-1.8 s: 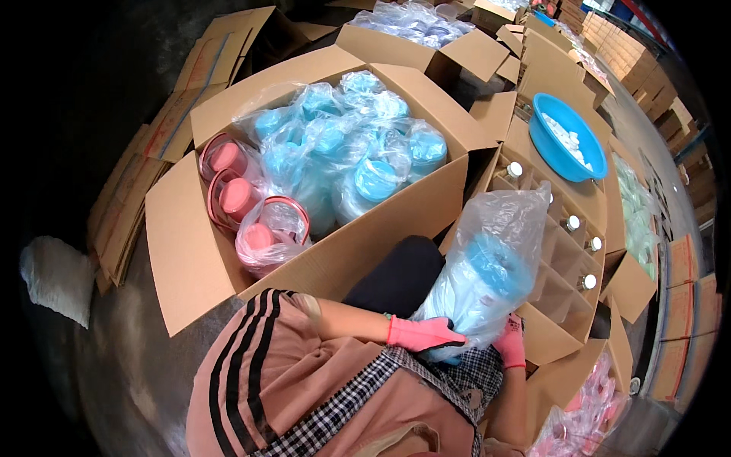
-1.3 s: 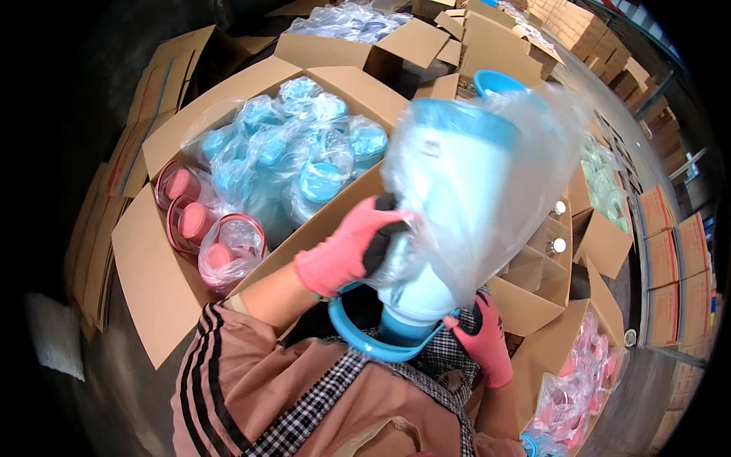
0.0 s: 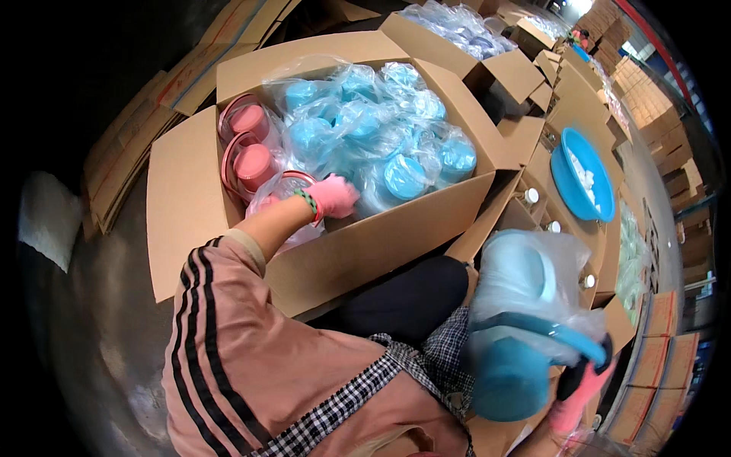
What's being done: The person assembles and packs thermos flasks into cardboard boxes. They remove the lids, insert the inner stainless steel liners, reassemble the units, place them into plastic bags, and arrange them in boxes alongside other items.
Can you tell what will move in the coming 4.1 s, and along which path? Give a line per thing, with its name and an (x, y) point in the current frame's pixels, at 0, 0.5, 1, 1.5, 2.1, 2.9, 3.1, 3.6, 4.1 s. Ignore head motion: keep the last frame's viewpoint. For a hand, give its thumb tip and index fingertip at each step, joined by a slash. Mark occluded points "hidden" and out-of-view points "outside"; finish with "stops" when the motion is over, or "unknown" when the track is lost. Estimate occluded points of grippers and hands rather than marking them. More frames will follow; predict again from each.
blue thermos flask: (520, 320) (526, 110) (361, 123) (381, 129) (338, 200) (349, 195) stops
blue thermos flask: (311, 137) (311, 137) (311, 137) (311, 137) (311, 137) (333, 121) (406, 79) (597, 274) (471, 270)
clear plastic bag: (531, 291) (501, 160) (330, 192) (360, 174) (329, 213) (369, 202) (369, 202) hidden hidden
clear plastic bag: (313, 143) (313, 143) (313, 143) (313, 143) (313, 143) (347, 106) (433, 61) (611, 253) (481, 287)
left hand: (356, 211)/(347, 200) (302, 231)/(288, 220) (302, 226)/(295, 205) (314, 214)/(322, 195) (310, 191)/(310, 181) (321, 102)/(305, 85) (418, 29)/(407, 6) (645, 243)/(643, 213) (437, 334)/(472, 289)
right hand: (596, 346)/(603, 331) (654, 144)/(645, 115) (470, 101)/(460, 95) (476, 95)/(465, 106) (362, 197)/(371, 190) (438, 320)/(446, 304) (456, 304)/(470, 279) (579, 367)/(579, 307) (418, 362)/(440, 335)

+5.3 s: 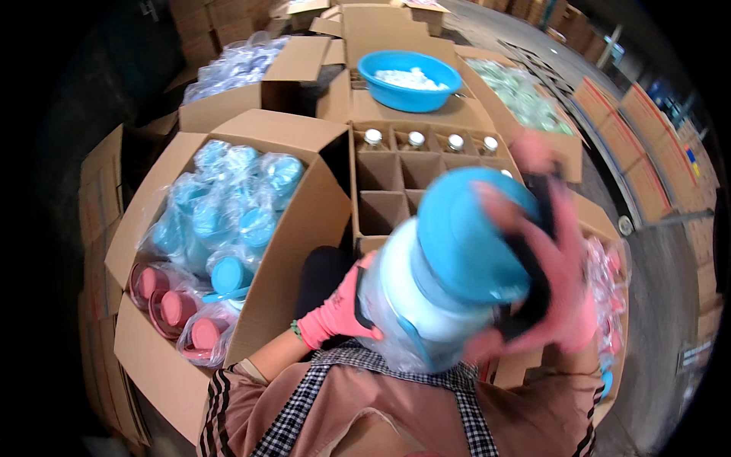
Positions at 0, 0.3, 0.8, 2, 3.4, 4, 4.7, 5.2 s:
blue thermos flask: (440, 280) (451, 280) (457, 285) (454, 288) (446, 252) (454, 156) (422, 240) (383, 264)
clear plastic bag: (400, 331) (404, 331) (404, 330) (405, 329) (395, 316) (392, 311) (380, 337) (357, 321)
round blue thermos base cap with black center: hidden hidden hidden hidden hidden (457, 41) (442, 169) (392, 214)
left hand: (382, 340)/(374, 255) (388, 339)/(385, 263) (391, 337)/(391, 264) (390, 338)/(392, 265) (358, 314)/(359, 286) (367, 327)/(381, 318) (379, 327)/(376, 297) (340, 260)/(338, 236)
right hand: (494, 326)/(522, 186) (527, 297)/(534, 201) (556, 233)/(558, 223) (572, 216)/(559, 221) (485, 308)/(480, 298) (492, 217)/(499, 213) (433, 311)/(444, 303) (404, 302)/(403, 298)

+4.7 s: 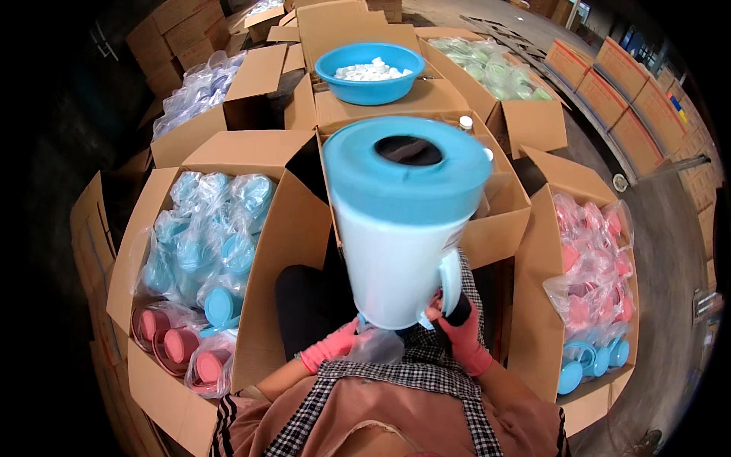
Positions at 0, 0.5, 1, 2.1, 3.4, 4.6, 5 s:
blue thermos flask: (402, 240) (366, 273) (374, 279) (376, 268) stops
clear plastic bag: (377, 346) (345, 335) stops
round blue thermos base cap with black center: (408, 163) (364, 220) (371, 226) (328, 178) (263, 218) (285, 244) (357, 166)
shiny silver thermos liner: (340, 143) (340, 143) (340, 143) (340, 143) (361, 102) (363, 226) (369, 222)
left hand: (373, 337)/(366, 306) (316, 279)/(311, 255) (343, 219)/(340, 193) (322, 188)/(322, 184) (287, 186)/(303, 176) (297, 212)/(319, 199) (317, 184)/(308, 143)
right hand: (421, 316)/(431, 305) (391, 309)/(391, 305) (431, 209)/(417, 200) (363, 119)/(374, 132) (452, 90)/(455, 96) (379, 242)/(374, 222) (411, 118)/(379, 138)

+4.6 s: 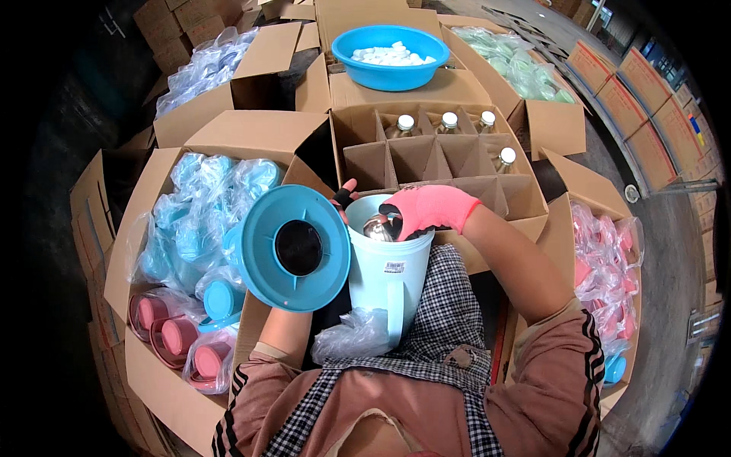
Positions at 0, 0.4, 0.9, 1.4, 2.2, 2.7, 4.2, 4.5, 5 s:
round blue thermos base cap with black center: (296, 248) (383, 163) (396, 210) (398, 224) (401, 223) (380, 228) (382, 252) (386, 247) (391, 249)
left hand: (311, 213)/(336, 198) (335, 182)/(326, 133) (347, 221)/(358, 201) (363, 281)/(364, 223) (390, 280)/(375, 231) (352, 212)/(350, 197) (350, 220)/(381, 219) (361, 218)/(381, 216) (362, 215)/(384, 218)
right hand: (397, 246)/(391, 221) (446, 116)/(406, 133) (438, 188)/(414, 187) (427, 278)/(429, 233) (448, 185)/(426, 181) (456, 194)/(435, 191) (400, 245)/(405, 239) (423, 256)/(412, 248) (398, 242)/(411, 230)

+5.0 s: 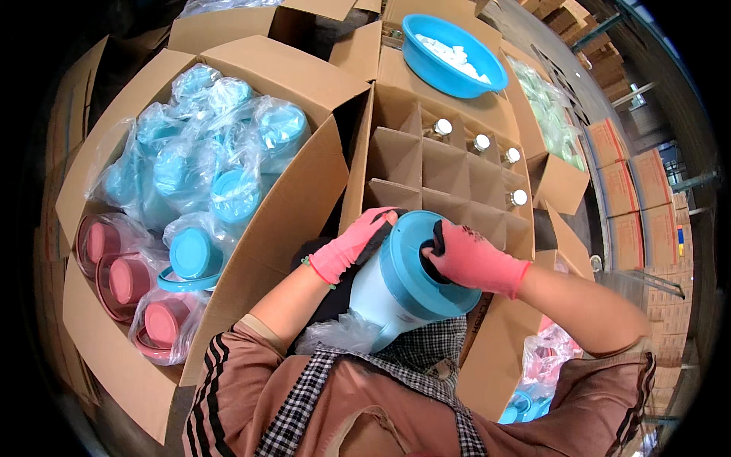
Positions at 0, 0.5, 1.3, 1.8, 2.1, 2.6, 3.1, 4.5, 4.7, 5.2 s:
blue thermos flask: (402, 286) (401, 283) (402, 291) (415, 304) stops
clear plastic bag: (338, 335) (338, 335) (121, 88) (446, 174) (486, 182) (505, 147) (431, 190) (490, 202) (495, 172) (411, 160)
round blue thermos base cap with black center: (432, 263) (428, 255) (436, 264) (484, 335) stops
left hand: (397, 212)/(410, 220) (383, 203)/(398, 222) (119, 203)/(107, 187) (359, 287)/(369, 294) (334, 276)/(306, 144) (437, 276)/(425, 198) (412, 238)/(423, 190) (435, 271)/(453, 231) (394, 164)/(400, 145) (357, 189)/(363, 184)
right hand: (427, 253)/(440, 244) (458, 294)/(453, 292) (390, 354)/(379, 351) (491, 255)/(485, 223) (526, 243)/(519, 219) (486, 262)/(505, 252) (529, 286)/(586, 226) (519, 269)/(507, 242) (508, 300)/(509, 264) (475, 232)/(474, 226)

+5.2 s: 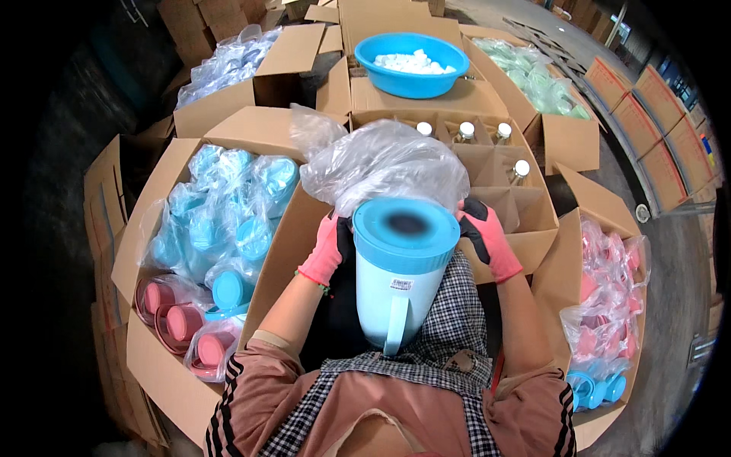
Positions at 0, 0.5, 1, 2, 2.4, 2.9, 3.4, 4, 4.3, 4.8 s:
blue thermos flask: (400, 283) (400, 283) (400, 285) (350, 248) (337, 254) (365, 250) (186, 249) (196, 259) (211, 265) (211, 265)
clear plastic bag: (383, 169) (393, 179) (352, 288) (330, 232) (322, 249) (342, 245) (174, 282) (177, 274) (176, 283) (205, 259)
round blue thermos base cap with black center: (405, 231) (405, 231) (425, 251) (316, 143) (286, 156) (306, 158) hidden hidden hidden hidden
left hand: (347, 209)/(353, 204) (340, 215)/(343, 206) (356, 357)/(368, 344) (305, 308)/(298, 287) (284, 367)/(279, 337) (317, 304)/(318, 302) (193, 301)/(190, 281) (196, 311)/(199, 303) (186, 310)/(183, 302) (222, 279)/(199, 256)
right hand: (458, 213)/(457, 208) (464, 252)/(459, 246) (454, 267)/(450, 254) (428, 334)/(422, 315) (412, 346)/(414, 320) (466, 360)/(471, 327) (225, 269)/(223, 248) (187, 273)/(185, 258) (226, 312)/(219, 291) (427, 285)/(425, 261)

